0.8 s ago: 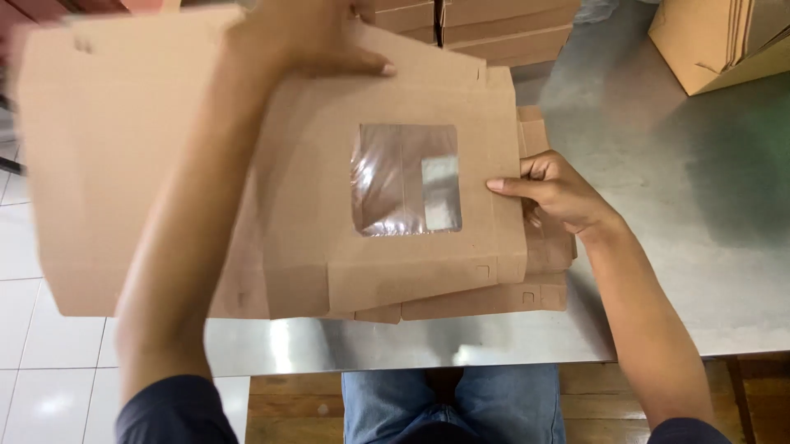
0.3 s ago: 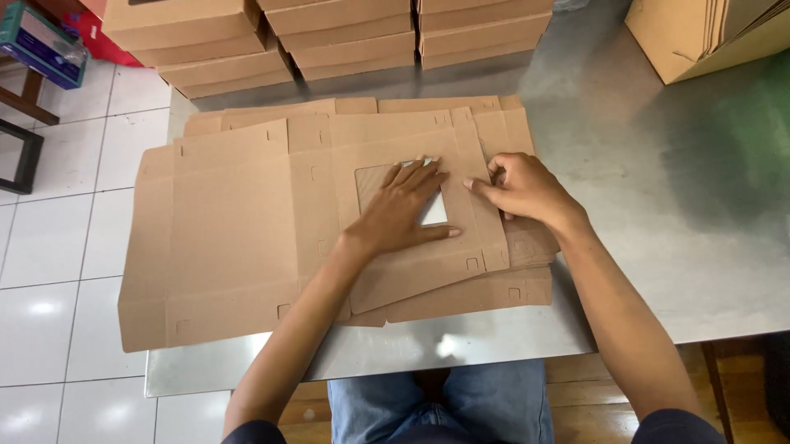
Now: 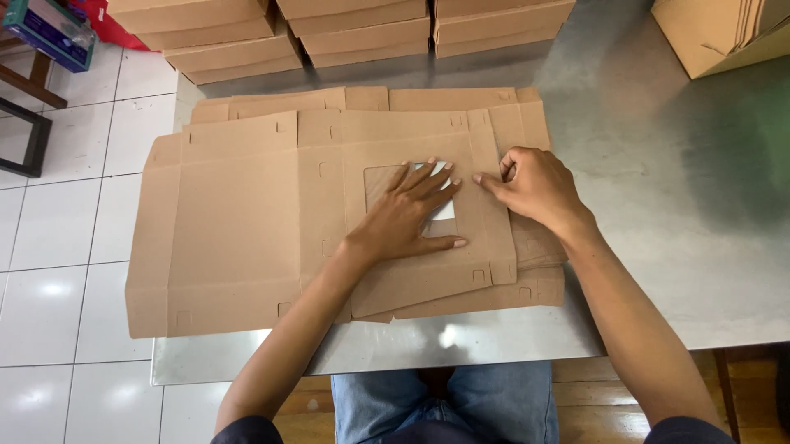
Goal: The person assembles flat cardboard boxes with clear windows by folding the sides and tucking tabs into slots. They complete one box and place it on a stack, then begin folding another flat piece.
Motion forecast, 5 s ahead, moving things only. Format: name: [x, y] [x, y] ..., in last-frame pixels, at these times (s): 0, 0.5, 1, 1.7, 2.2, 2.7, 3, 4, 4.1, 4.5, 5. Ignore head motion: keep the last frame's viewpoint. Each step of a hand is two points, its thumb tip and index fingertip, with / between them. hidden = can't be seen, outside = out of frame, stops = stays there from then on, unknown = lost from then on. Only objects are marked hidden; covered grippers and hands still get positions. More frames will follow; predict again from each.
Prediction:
left hand: [465, 246]/[461, 184] [463, 247]/[461, 189] [459, 251]/[457, 194] [465, 253]/[465, 188] [462, 255]/[462, 199] [475, 248]/[464, 177] [474, 252]/[466, 178] [466, 270]/[456, 181] [468, 272]/[456, 182] [470, 276]/[457, 183] [472, 278]/[457, 183]
right hand: [479, 177]/[504, 181] [487, 169]/[481, 157] [498, 215]/[483, 154] [481, 220]/[469, 151] [463, 228]/[455, 163] [458, 229]/[453, 167] [464, 185]/[464, 136] [458, 255]/[468, 216] [460, 267]/[470, 227] [462, 295]/[472, 254] [507, 285]/[486, 279]

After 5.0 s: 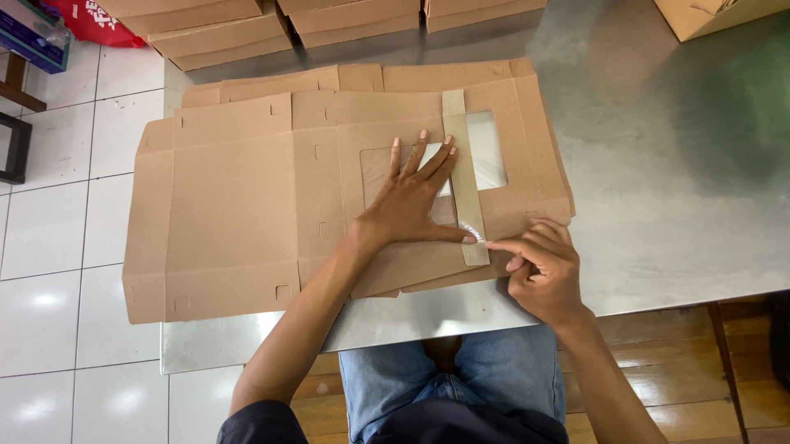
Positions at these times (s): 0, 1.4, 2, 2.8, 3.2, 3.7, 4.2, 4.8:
right hand: [510, 251]/[489, 246] [460, 129]/[489, 77] [463, 157]/[491, 84] [468, 233]/[463, 117] [463, 232]/[450, 121] [461, 123]/[460, 98] [464, 153]/[467, 98] [470, 213]/[460, 112]

